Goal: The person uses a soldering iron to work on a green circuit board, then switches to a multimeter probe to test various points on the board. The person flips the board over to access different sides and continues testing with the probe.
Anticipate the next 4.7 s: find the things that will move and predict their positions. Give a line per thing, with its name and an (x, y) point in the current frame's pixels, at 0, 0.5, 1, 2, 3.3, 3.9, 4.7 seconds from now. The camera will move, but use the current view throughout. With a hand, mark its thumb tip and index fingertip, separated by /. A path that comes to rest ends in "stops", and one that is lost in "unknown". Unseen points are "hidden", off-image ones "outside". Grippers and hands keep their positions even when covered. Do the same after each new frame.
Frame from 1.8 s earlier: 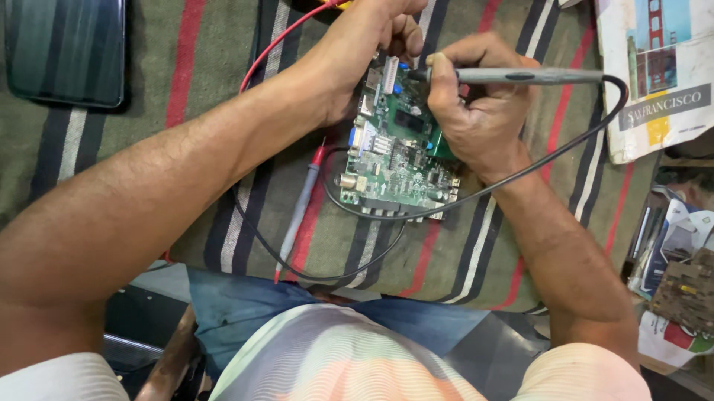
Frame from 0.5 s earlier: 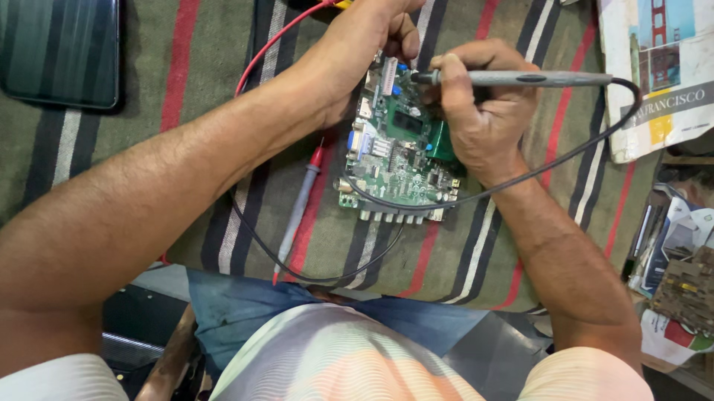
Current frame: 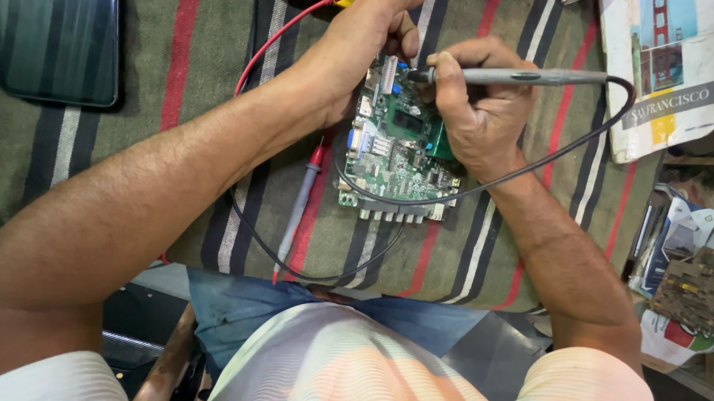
gray multimeter probe with black tip and cable: (507, 76) (506, 75) (521, 88) (522, 90) (507, 87) (515, 87) (520, 73)
left hand: outside/(405, 53) outside/(410, 39) (400, 79)/(413, 79) (397, 74)/(406, 81) (397, 77)/(411, 76) (399, 71)/(413, 73) (402, 73)/(407, 74)
right hand: (443, 58)/(439, 67) (445, 56)/(443, 69) (457, 66)/(454, 74) (461, 64)/(454, 76) (450, 56)/(447, 71) (457, 58)/(451, 70) (457, 56)/(448, 73)

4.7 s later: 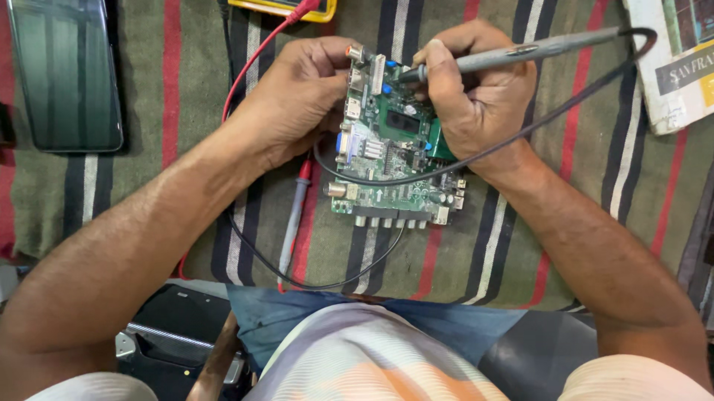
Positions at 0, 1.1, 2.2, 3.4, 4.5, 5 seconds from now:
gray multimeter probe with black tip and cable: (508, 55) (503, 55) (503, 102) (512, 95) (507, 98) (498, 122)
left hand: (378, 75)/(385, 74) (379, 81)/(386, 81) (377, 78)/(384, 77) (369, 57)/(382, 44) (374, 73)/(384, 44) (368, 66)/(383, 42)
right hand: (435, 47)/(430, 66) (435, 48)/(427, 65) (454, 72)/(442, 66) (470, 66)/(455, 56) (454, 70)/(450, 48) (457, 85)/(453, 54)

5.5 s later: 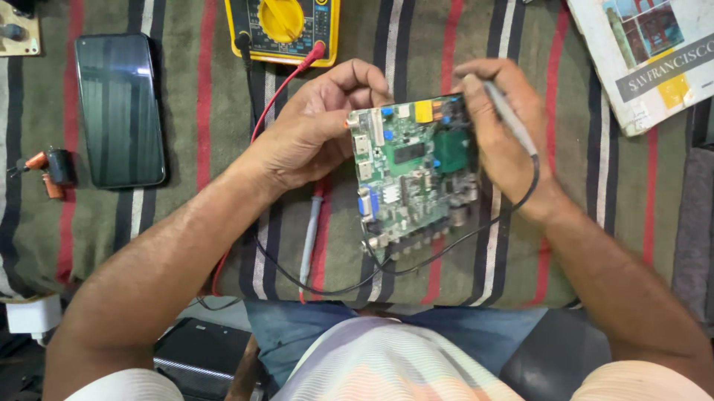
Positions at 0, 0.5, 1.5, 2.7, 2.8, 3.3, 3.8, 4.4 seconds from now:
green circuit board: (417, 173) (444, 147) (445, 133) stops
gray multimeter probe with black tip and cable: (504, 111) (494, 71) (471, 197) (466, 200) (465, 200) (461, 203) (464, 201) (451, 210)
left hand: (363, 115)/(381, 89) (385, 145)/(404, 117) (381, 139)/(412, 105) (381, 142)/(409, 109) (380, 143)/(410, 109) (382, 146)/(411, 111) stops
right hand: (464, 81)/(459, 76) (458, 32)/(463, 48) (416, 168)/(422, 149) (411, 168)/(414, 154) (409, 168)/(413, 156) (410, 170)/(412, 158) (412, 169)/(416, 154) (409, 169)/(411, 159)

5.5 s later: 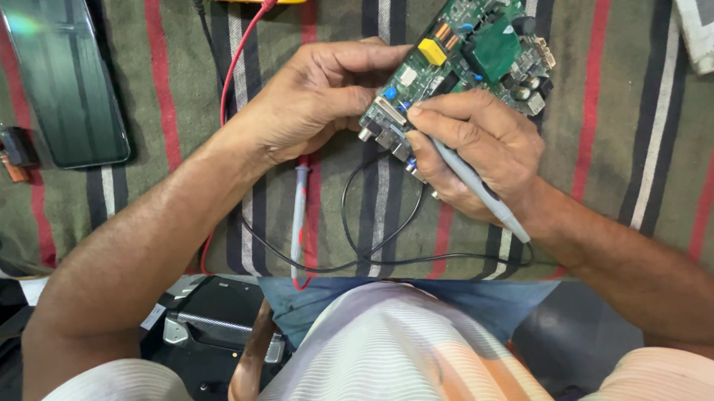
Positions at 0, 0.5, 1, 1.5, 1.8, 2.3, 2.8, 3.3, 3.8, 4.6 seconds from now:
gray multimeter probe with black tip and cable: (470, 178) (462, 182) (469, 178) (460, 182) (457, 184) (461, 183) (473, 180) (468, 180) (472, 186) (635, 35)
left hand: (383, 100)/(412, 56) (382, 105)/(411, 59) (385, 100)/(417, 52) (386, 101)/(416, 53) (381, 102)/(408, 59) (383, 101)/(413, 60) (386, 98)/(415, 56) (386, 97)/(415, 55) (381, 63)/(418, 46) (391, 80)/(413, 27)
right hand: (411, 131)/(415, 114) (405, 137)/(409, 121) (410, 133)/(414, 114) (407, 130)/(408, 114) (409, 127)/(411, 115) (408, 128)/(411, 114) (416, 128)/(421, 115) (408, 128)/(413, 114) (413, 148)/(422, 123) outside/(543, 3)

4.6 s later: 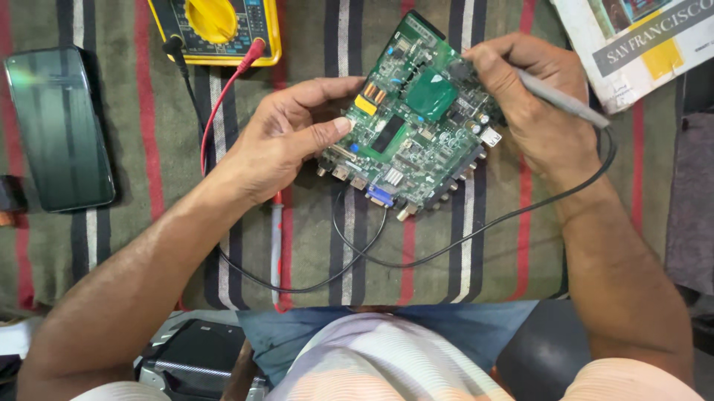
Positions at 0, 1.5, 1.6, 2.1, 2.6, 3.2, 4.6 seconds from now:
green circuit board: (411, 125) (406, 130) (405, 132) (399, 120) (387, 143) (373, 169) (379, 142)
gray multimeter probe with black tip and cable: (538, 87) (538, 93) (547, 89) (546, 90) (525, 102) (500, 120) (510, 103)
left hand: (346, 126)/(364, 83) (338, 88)/(373, 101) (340, 88)/(372, 102) (325, 81)/(360, 91) (316, 49)/(386, 65) (303, 42)/(375, 86) (312, 57)/(393, 87)
right hand: (479, 54)/(467, 62) (475, 59)/(461, 72) (482, 53)/(463, 72) (483, 60)/(471, 57) (462, 77)/(458, 78) (434, 95)/(432, 98) (449, 72)/(445, 77)

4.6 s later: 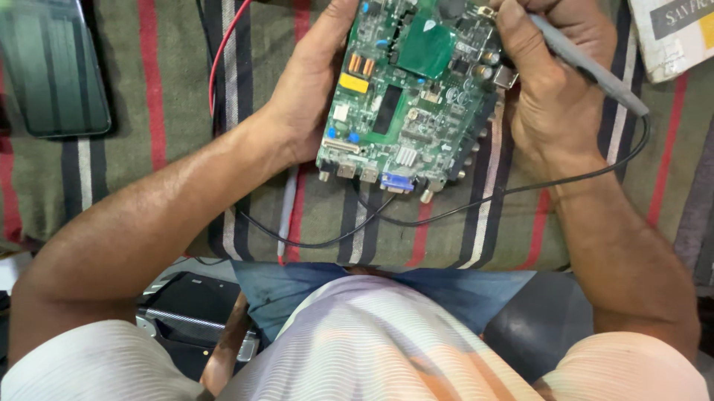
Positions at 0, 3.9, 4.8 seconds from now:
gray multimeter probe with black tip and cable: (569, 52) (502, 91) (501, 71)
right hand: (505, 10)/(498, 18) (427, 91)/(421, 79) (422, 82)/(414, 78)

